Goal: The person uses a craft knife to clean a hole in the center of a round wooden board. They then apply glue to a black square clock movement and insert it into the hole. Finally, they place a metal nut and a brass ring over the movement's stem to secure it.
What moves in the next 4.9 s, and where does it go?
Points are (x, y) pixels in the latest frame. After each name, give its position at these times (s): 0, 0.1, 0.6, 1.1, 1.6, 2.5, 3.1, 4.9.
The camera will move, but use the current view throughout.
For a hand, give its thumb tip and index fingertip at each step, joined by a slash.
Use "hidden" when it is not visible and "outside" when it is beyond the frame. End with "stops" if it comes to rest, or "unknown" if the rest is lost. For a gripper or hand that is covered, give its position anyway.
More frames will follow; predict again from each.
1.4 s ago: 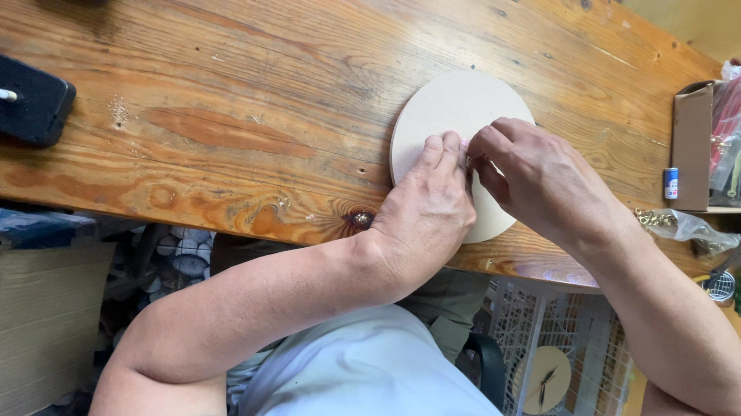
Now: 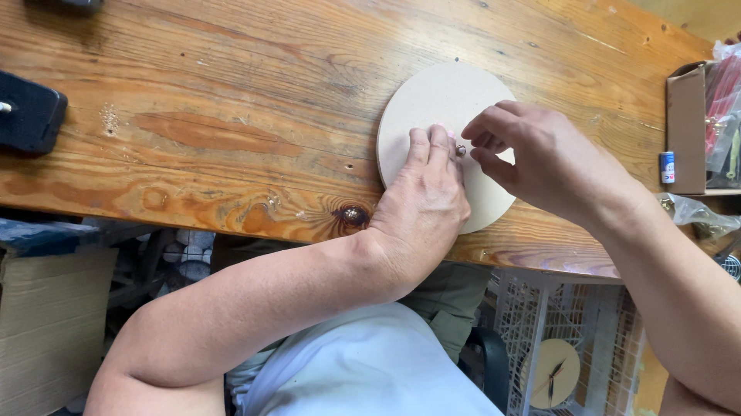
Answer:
left hand: (449, 190)/(452, 146) (451, 190)/(455, 140) (451, 192)/(456, 139) (452, 194)/(459, 146) (454, 196)/(460, 148) (454, 195)/(459, 147) (446, 195)/(452, 156) (451, 198)/(457, 162)
right hand: (475, 156)/(468, 144) (472, 159)/(463, 148) (465, 158)/(468, 154) (462, 145)/(480, 157) (464, 146)/(475, 152) (465, 162)/(468, 153) (462, 154)/(474, 152) unknown

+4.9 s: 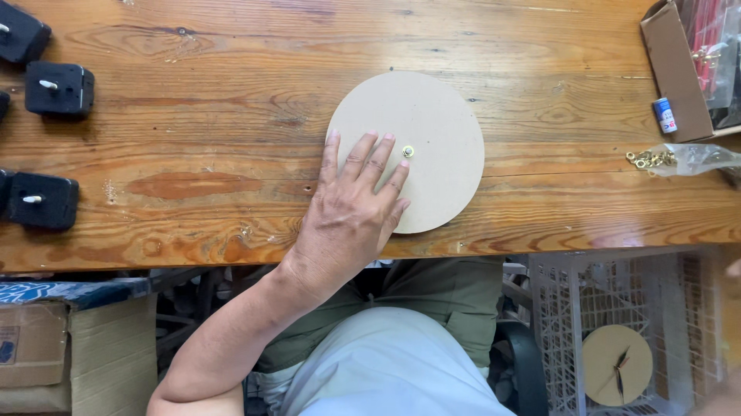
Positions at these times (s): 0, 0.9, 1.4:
yellow-handled needle-nose pliers: hidden (511, 191) (471, 153)
left hand: (407, 200)/(405, 165) (392, 215)/(376, 173) (400, 236)/(380, 178)

